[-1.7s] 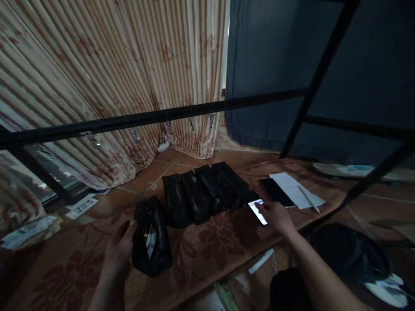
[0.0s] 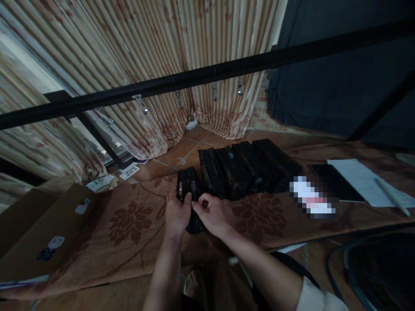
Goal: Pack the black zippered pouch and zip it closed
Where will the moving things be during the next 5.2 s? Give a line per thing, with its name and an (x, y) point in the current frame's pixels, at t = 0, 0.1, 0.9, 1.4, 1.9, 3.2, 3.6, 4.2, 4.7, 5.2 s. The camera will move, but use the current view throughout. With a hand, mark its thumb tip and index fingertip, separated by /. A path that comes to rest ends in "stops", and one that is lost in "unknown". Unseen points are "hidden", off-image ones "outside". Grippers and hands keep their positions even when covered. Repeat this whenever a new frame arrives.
black mesh zippered pouch: (191, 199) (191, 199) (192, 211) (188, 224) (192, 224) (184, 221) (183, 222) (186, 221) stops
left hand: (189, 193)/(183, 188) (187, 194)/(183, 190) (183, 216)/(178, 225) (150, 202)/(152, 208) (161, 206)/(170, 208) (156, 204)/(161, 206) (156, 205)/(160, 210) (178, 207)/(182, 207) (188, 210)/(192, 213) (195, 206)/(192, 213)
right hand: (193, 203)/(198, 209) (193, 202)/(199, 209) (199, 204)/(203, 212) (210, 197)/(213, 202) (214, 223)/(215, 213) (202, 224)/(200, 218) (199, 225)/(205, 228) (199, 215)/(201, 219) (200, 215)/(200, 220) (199, 214)/(198, 217)

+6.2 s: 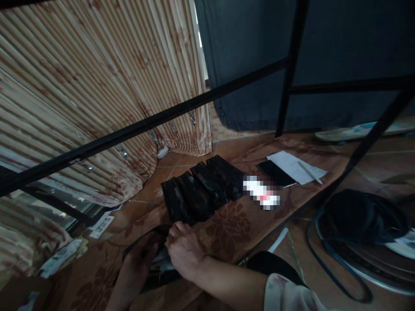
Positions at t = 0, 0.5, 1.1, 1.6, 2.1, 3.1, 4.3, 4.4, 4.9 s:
black mesh zippered pouch: (156, 257) (155, 258) (156, 259) (155, 265) (157, 268) (157, 271) (157, 272) (159, 272) (161, 269)
left hand: (157, 246)/(158, 236) (163, 239)/(165, 241) (167, 241)/(169, 238) (139, 267)/(148, 253) (135, 263)/(140, 250) (133, 263)/(136, 259) (137, 269)/(141, 267) (138, 268)/(142, 266) (140, 264)/(146, 260)

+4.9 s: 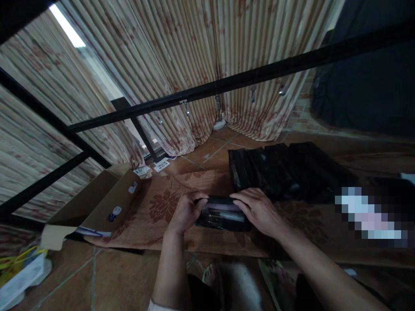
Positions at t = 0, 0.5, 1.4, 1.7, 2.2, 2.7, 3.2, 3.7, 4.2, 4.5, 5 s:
black mesh zippered pouch: (222, 213) (222, 213) (222, 213) (221, 213) (222, 213) (221, 213) (222, 214) (224, 212) (212, 205) (198, 204) (200, 210)
left hand: (206, 200)/(210, 200) (207, 200)/(210, 201) (208, 202)/(212, 201) (208, 202)/(211, 202) (206, 201)/(210, 200) (206, 202)/(210, 203) (207, 203)/(210, 203) (218, 199)/(220, 202) (203, 193)/(203, 194) (191, 191)/(191, 193) (196, 191)/(196, 193)
right hand: (235, 202)/(229, 198) (235, 202)/(229, 199) (238, 205)/(237, 207) (237, 201)/(234, 203) (236, 207)/(232, 210) (235, 202)/(231, 205) (236, 198)/(232, 198) (237, 199)/(232, 196) (253, 189)/(247, 186) (250, 191)/(245, 188) (245, 193)/(240, 191)

